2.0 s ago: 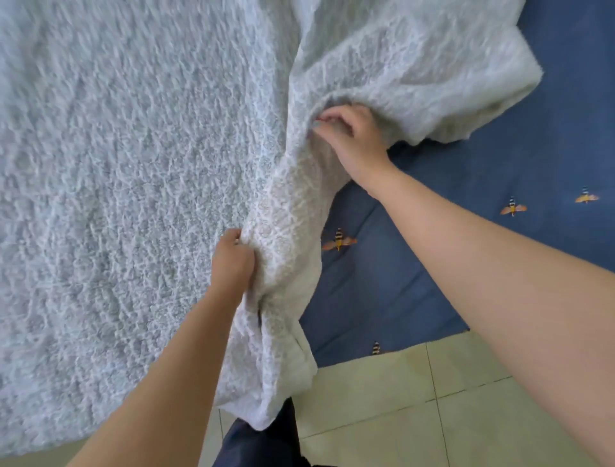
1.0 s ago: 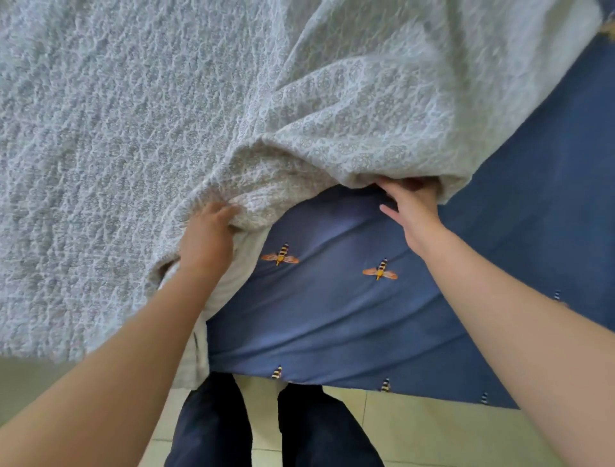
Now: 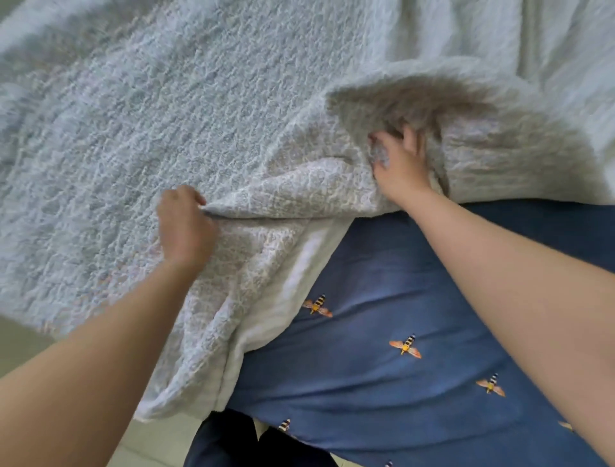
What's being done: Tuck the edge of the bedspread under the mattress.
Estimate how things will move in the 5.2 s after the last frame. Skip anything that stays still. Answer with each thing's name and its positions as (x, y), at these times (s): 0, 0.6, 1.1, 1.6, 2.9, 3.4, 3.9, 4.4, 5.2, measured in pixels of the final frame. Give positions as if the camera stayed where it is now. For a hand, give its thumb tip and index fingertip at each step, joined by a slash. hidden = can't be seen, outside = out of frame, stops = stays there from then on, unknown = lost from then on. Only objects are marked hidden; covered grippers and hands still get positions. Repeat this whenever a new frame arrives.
light grey quilted bedspread: (245, 140) (248, 154) (301, 208) (372, 301) outside (443, 376) (395, 349) (372, 361) (348, 361)
left hand: (198, 216)/(201, 205) (254, 236)/(263, 235) (335, 349)/(349, 333) outside/(419, 460) outside outside (378, 466)/(377, 432) (316, 433)/(312, 389) outside
right hand: (376, 160)/(374, 135) (390, 193)/(435, 213) (443, 263)/(434, 265) (533, 379)/(539, 384) outside (477, 440)/(508, 404) (460, 402)/(479, 397) (465, 397)/(466, 389) (414, 372)/(409, 341)

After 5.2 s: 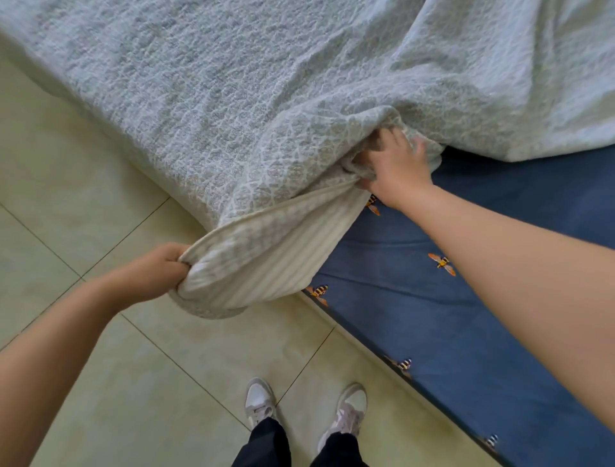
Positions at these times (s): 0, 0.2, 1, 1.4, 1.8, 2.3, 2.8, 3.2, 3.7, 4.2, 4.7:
light grey quilted bedspread: (298, 96) (296, 113) (319, 178) (352, 183) (402, 265) (460, 363) outside outside outside outside outside
left hand: (186, 274)/(209, 282) (188, 273)/(210, 276) (327, 333)/(320, 307) (310, 334)/(323, 330) unknown
right hand: (362, 180)/(364, 157) (337, 218)/(323, 198) (277, 304)/(278, 315) (411, 301)/(399, 310) unknown

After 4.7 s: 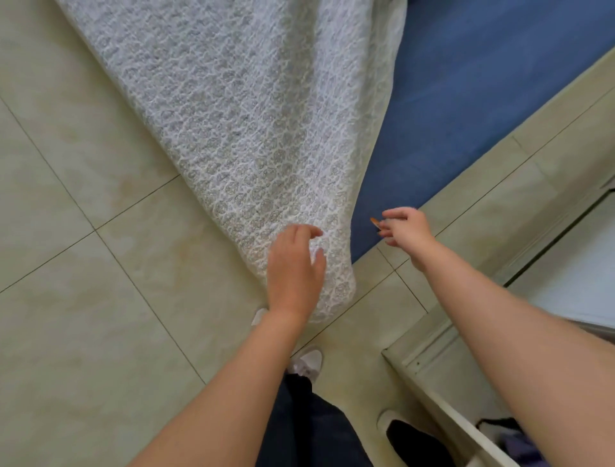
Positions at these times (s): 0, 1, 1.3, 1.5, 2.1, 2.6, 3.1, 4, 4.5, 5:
light grey quilted bedspread: (259, 116) (279, 87) (307, 102) (299, 101) (289, 110) (289, 110) (309, 87) (444, 37) outside outside
left hand: (319, 249)/(320, 233) (328, 221)/(334, 218) (371, 265)/(372, 259) (374, 281)/(374, 251) (475, 192)/(469, 169) (491, 131)/(501, 85) (460, 108)/(457, 91) (528, 144)/(526, 142) (586, 80)/(582, 81) outside
right hand: (388, 222)/(383, 215) (427, 147)/(423, 168) (478, 186)/(473, 210) (474, 200)/(466, 222) (532, 167)/(517, 170) (518, 66)/(512, 65) (492, 30)/(504, 40) (600, 97)/(612, 97) outside/(611, 53) outside

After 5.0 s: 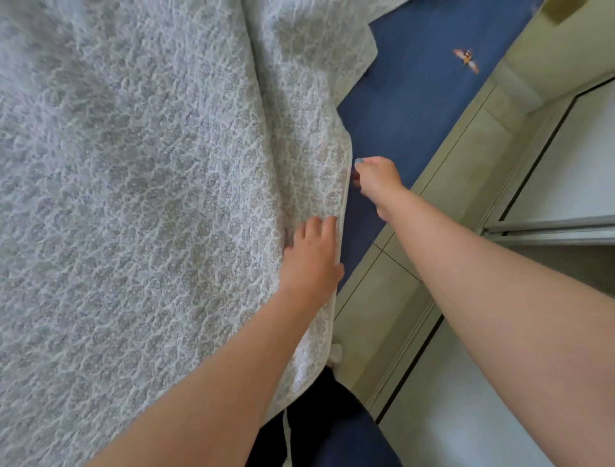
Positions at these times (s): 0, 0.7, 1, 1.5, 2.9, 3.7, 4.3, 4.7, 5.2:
light grey quilted bedspread: (159, 202) (218, 147) (234, 134) (307, 135) outside outside outside outside outside
left hand: (339, 258)/(330, 216) (346, 211)/(326, 194) (343, 201)/(326, 188) (410, 212)/(418, 213) outside outside outside (548, 10)/outside (488, 87)/(488, 71)
right hand: (355, 162)/(348, 176) (366, 109)/(368, 115) (388, 105)/(399, 120) (457, 133)/(474, 145) outside outside outside outside outside/(519, 30)

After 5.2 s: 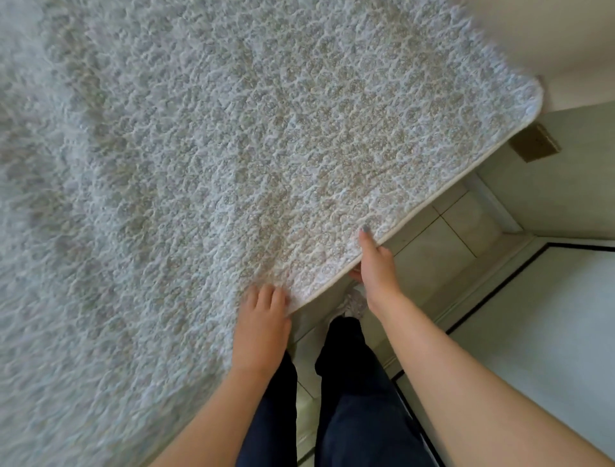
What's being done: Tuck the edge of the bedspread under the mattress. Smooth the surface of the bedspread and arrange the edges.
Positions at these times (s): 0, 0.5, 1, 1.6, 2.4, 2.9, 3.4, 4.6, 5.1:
light grey quilted bedspread: (207, 183) (210, 206) (243, 184) (304, 138) (206, 112) (156, 69) (152, 54) outside outside
left hand: (283, 322)/(286, 302) (310, 336)/(315, 337) (381, 281)/(373, 248) (426, 229)/(427, 229) (207, 116)/(243, 84) (190, 95)/(203, 104) (204, 63)/(188, 8) outside outside
right hand: (359, 225)/(352, 248) (393, 259)/(394, 278) (441, 179)/(423, 196) (481, 180)/(471, 191) (256, 128)/(277, 106) (243, 146)/(246, 142) (238, 28)/outside outside outside

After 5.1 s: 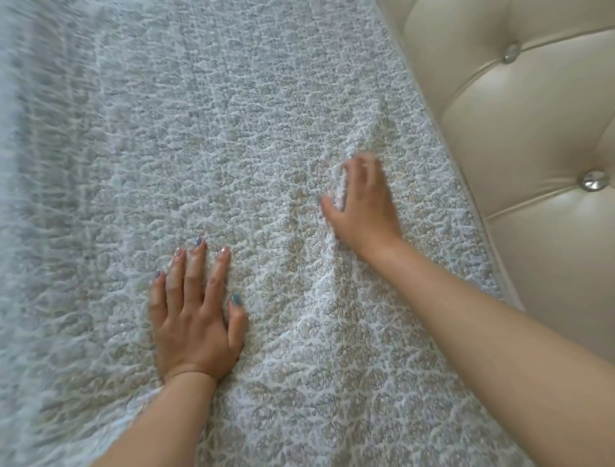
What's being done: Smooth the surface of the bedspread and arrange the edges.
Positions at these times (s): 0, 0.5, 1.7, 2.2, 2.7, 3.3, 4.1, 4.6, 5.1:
light grey quilted bedspread: (231, 231) (232, 227) (295, 336) outside outside outside outside outside outside
left hand: (231, 298)/(218, 250) (232, 299)/(218, 252) (235, 292)/(222, 247) outside outside outside unknown
right hand: (320, 194)/(345, 163) (337, 185)/(340, 191) (402, 300)/(408, 261) outside outside outside outside unknown

